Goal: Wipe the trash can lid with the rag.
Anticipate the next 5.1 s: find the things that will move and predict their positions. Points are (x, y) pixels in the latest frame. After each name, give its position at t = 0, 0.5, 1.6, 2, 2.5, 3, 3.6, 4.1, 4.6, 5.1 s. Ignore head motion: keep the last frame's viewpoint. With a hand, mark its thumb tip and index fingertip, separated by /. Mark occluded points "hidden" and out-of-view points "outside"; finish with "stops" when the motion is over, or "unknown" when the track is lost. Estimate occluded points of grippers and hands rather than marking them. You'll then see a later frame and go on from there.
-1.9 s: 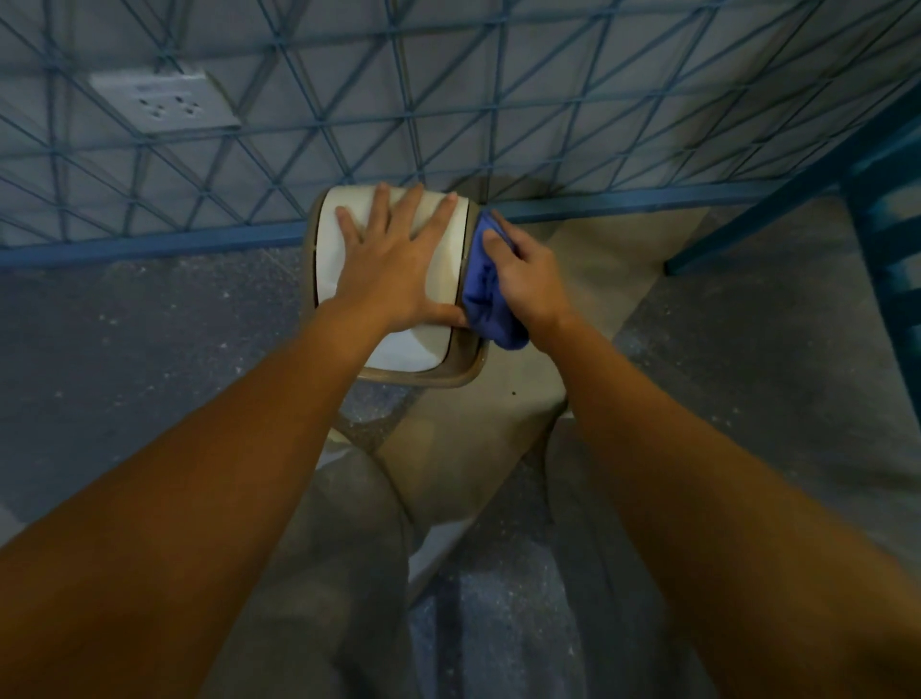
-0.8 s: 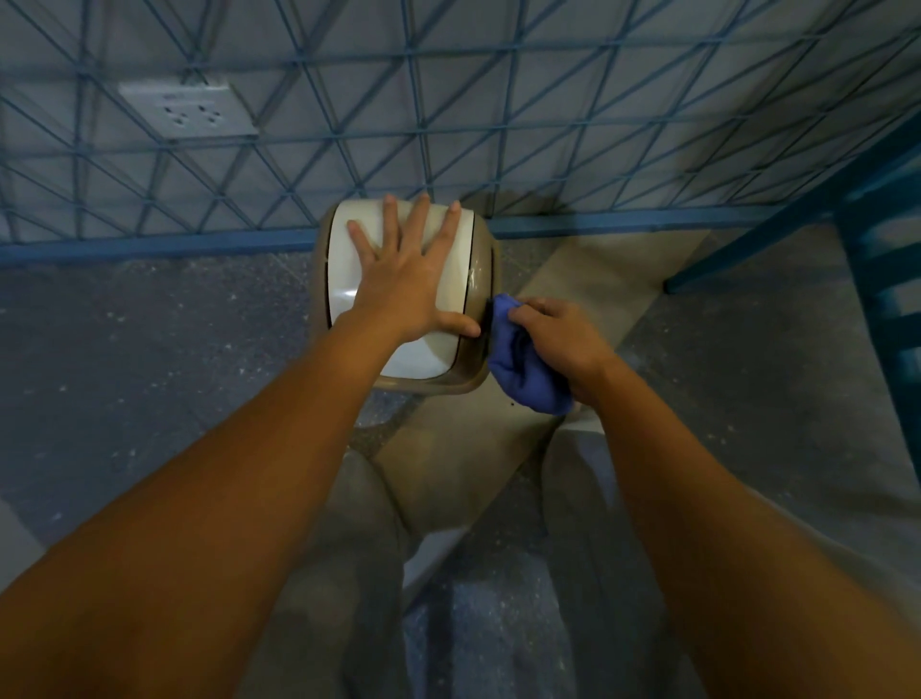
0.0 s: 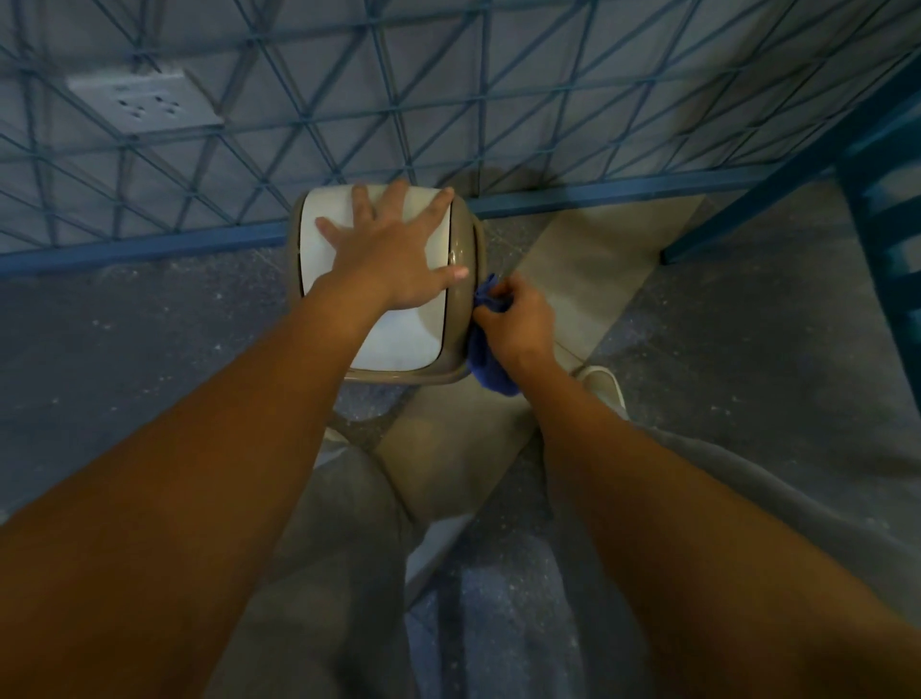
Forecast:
brown trash can with white swing lid: (384, 284) (383, 284) (405, 298) (395, 289) (393, 288) (390, 287) (380, 278) (370, 278) stops
blue rag: (488, 346) (488, 377) (499, 362) (470, 391) (486, 364) (500, 342) (518, 311) (379, 220) (359, 189) (326, 207)
left hand: (466, 263)/(448, 179) (463, 267)/(449, 181) (479, 253)/(435, 204) (470, 257)/(434, 200) (467, 253)/(432, 195) (467, 253)/(432, 195) (357, 298)/(280, 343) (385, 305)/(311, 351) (394, 312)/(291, 331) (391, 312)/(306, 302)
right hand: (484, 306)/(484, 299) (480, 332)/(480, 332) (501, 326)/(499, 313) (471, 354)/(476, 349) (490, 324)/(493, 316) (499, 299)/(502, 293) (536, 252)/(535, 254) (366, 222)/(369, 189) (354, 175)/(352, 153) (323, 221)/(322, 189)

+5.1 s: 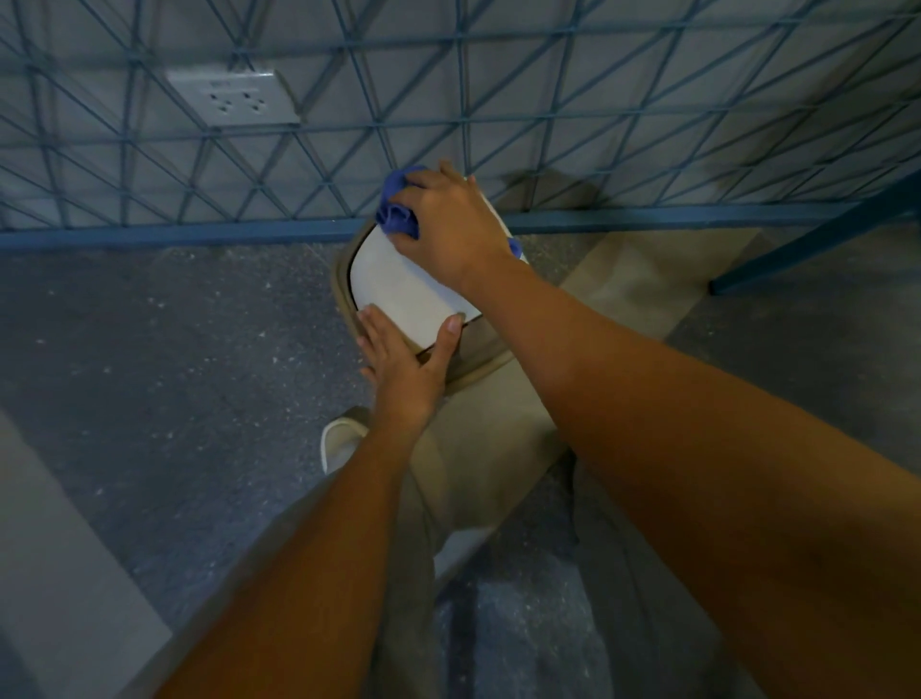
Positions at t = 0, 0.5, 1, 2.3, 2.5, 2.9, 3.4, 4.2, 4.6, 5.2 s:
brown trash can with white swing lid: (427, 288) (443, 277) (451, 279) (448, 286) (439, 291) (429, 293) stops
blue rag: (399, 210) (547, 223) (520, 382) (556, 349) (555, 379) (507, 392) (498, 399) (513, 349) (470, 423) (517, 330)
left hand: (450, 318)/(366, 300) (455, 313)/(363, 286) (548, 281)/(553, 230) (531, 325)/(538, 305) (498, 344)/(508, 241) (487, 321)/(449, 238) stops
right hand: (396, 224)/(396, 193) (539, 170)/(535, 187) (526, 349)/(545, 324) (556, 305)/(576, 290) (568, 339)/(588, 344) (507, 351)/(519, 335) (509, 352)/(513, 339) (513, 304)/(517, 297) (496, 384)/(506, 377) (518, 279)/(523, 268)

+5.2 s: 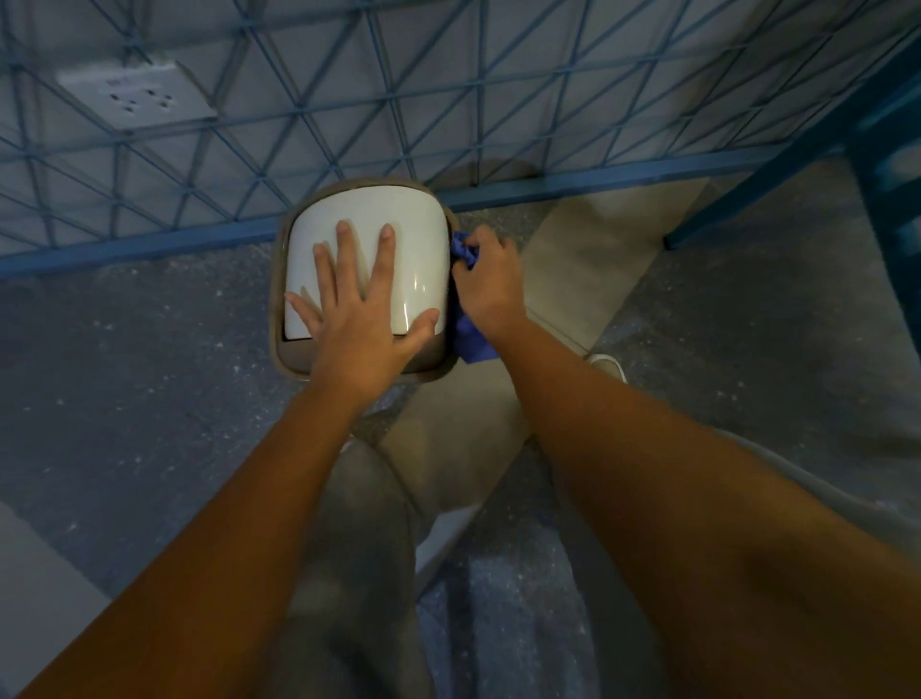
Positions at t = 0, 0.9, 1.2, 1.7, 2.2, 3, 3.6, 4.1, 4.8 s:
brown trash can with white swing lid: (366, 280) (367, 279) (367, 279) (367, 279) (367, 279) (382, 261) (383, 252) (377, 261) (365, 293)
blue rag: (468, 308) (498, 306) (473, 318) (471, 286) (341, 314) (317, 295) (457, 325) (486, 299) (480, 304)
left hand: (432, 308)/(381, 222) (488, 311)/(474, 287) (440, 293)/(462, 275) (516, 252)/(458, 234) (341, 279)/(338, 273) (308, 260)/(259, 238) (458, 275)/(456, 241) (465, 250)/(461, 179) (449, 226)/(414, 181)
right hand: (461, 256)/(466, 244) (505, 274)/(504, 250) (492, 262)/(480, 261) (483, 264)/(465, 279) (477, 242)/(472, 242) (423, 335)/(420, 333) (458, 286)/(444, 277) (489, 270)/(497, 269) (470, 268)/(484, 269)

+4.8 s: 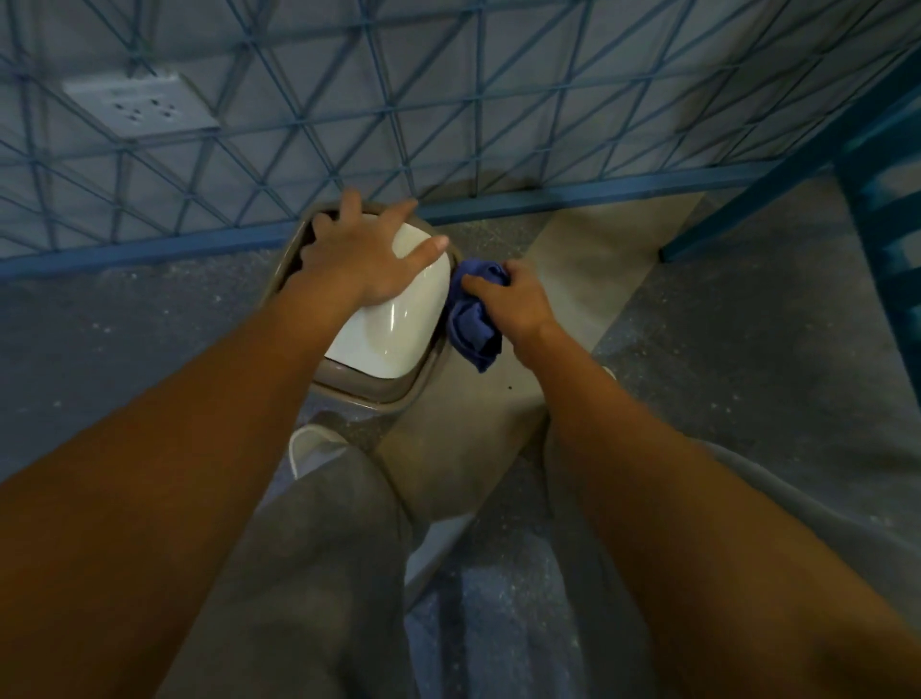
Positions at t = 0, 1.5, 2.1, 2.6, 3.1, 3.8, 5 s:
brown trash can with white swing lid: (360, 303) (348, 306) (347, 309) (349, 306) (354, 309) (361, 320) (320, 324)
blue rag: (473, 314) (436, 384) (438, 369) (412, 430) (451, 405) (458, 430) (442, 313)
left hand: (444, 238)/(410, 194) (430, 250)/(399, 207) (428, 250)/(396, 210) (429, 244)/(397, 205) (410, 253)/(375, 193) (421, 272)/(397, 214) (396, 301)/(375, 248)
right hand: (464, 279)/(478, 280) (428, 342)/(448, 339) (431, 324)/(455, 322) (409, 388)/(429, 386) (457, 366)/(464, 363) (454, 386)/(464, 383) (413, 279)/(439, 261)

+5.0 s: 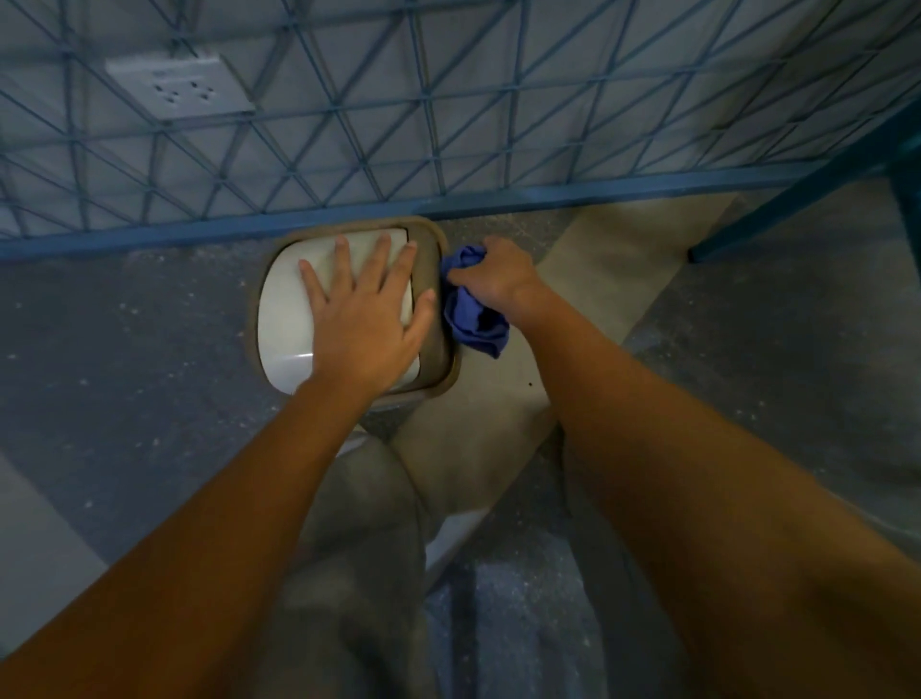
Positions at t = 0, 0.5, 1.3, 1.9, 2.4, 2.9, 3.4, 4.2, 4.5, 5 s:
brown trash can with white swing lid: (354, 311) (354, 306) (350, 313) (347, 314) (352, 314) (355, 313) (364, 309) (346, 319) (345, 322) (357, 293)
blue rag: (472, 306) (463, 262) (475, 298) (454, 406) (433, 412) (433, 408) (515, 361) (478, 321) (471, 373) (524, 324)
left hand: (433, 291)/(410, 237) (431, 288)/(406, 246) (431, 283)/(405, 240) (430, 285)/(404, 239) (435, 277)/(404, 229) (436, 275)/(403, 229) (452, 298)/(437, 233) (437, 339)/(426, 273) (437, 335)/(428, 269) (398, 375)/(425, 302)
right hand: (446, 269)/(471, 253) (435, 230)/(459, 206) (446, 268)/(468, 247) (454, 363)/(468, 360) (452, 372)/(468, 376) (455, 369)/(472, 369) (524, 325)/(539, 327) (464, 282)/(486, 271) (460, 333)/(476, 329) (504, 292)/(517, 279)

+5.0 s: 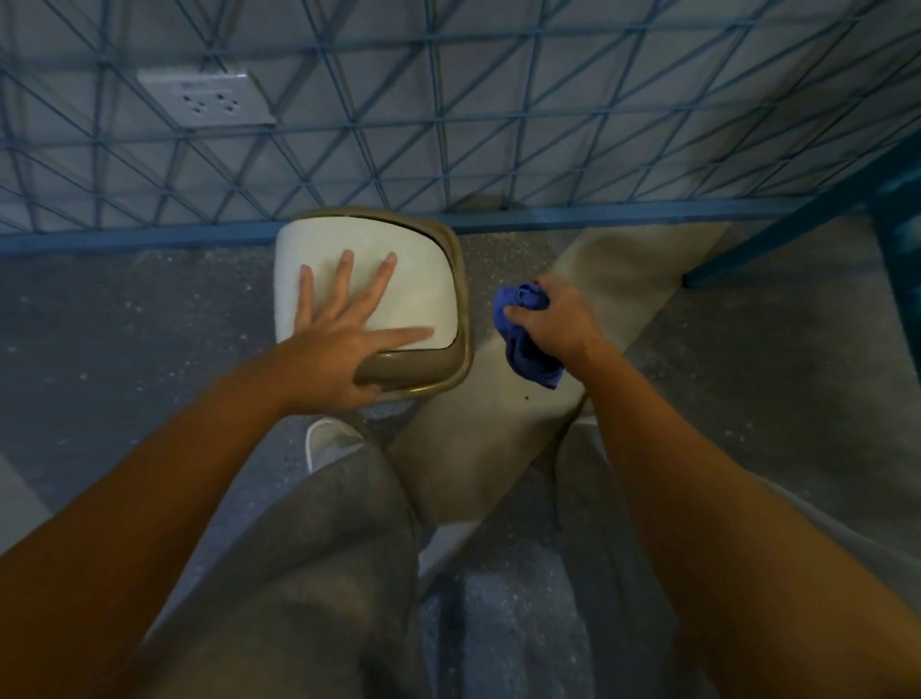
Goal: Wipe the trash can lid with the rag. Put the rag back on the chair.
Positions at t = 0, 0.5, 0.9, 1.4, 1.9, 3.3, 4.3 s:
brown trash can with white swing lid: (371, 300) (363, 300) (375, 295) (376, 275) (378, 273) (724, 354) hidden
blue rag: (525, 337) (448, 338) (485, 375) (493, 291) (492, 342) outside outside
left hand: (403, 381)/(433, 312) (412, 374)/(361, 266) (408, 371)/(371, 259) (371, 351)/(300, 215) (353, 295)/(310, 251) outside outside
right hand: (507, 306)/(520, 294) (445, 335)/(442, 310) (465, 338)/(473, 326) (467, 261)/(490, 210) (465, 315)/(461, 289) outside outside

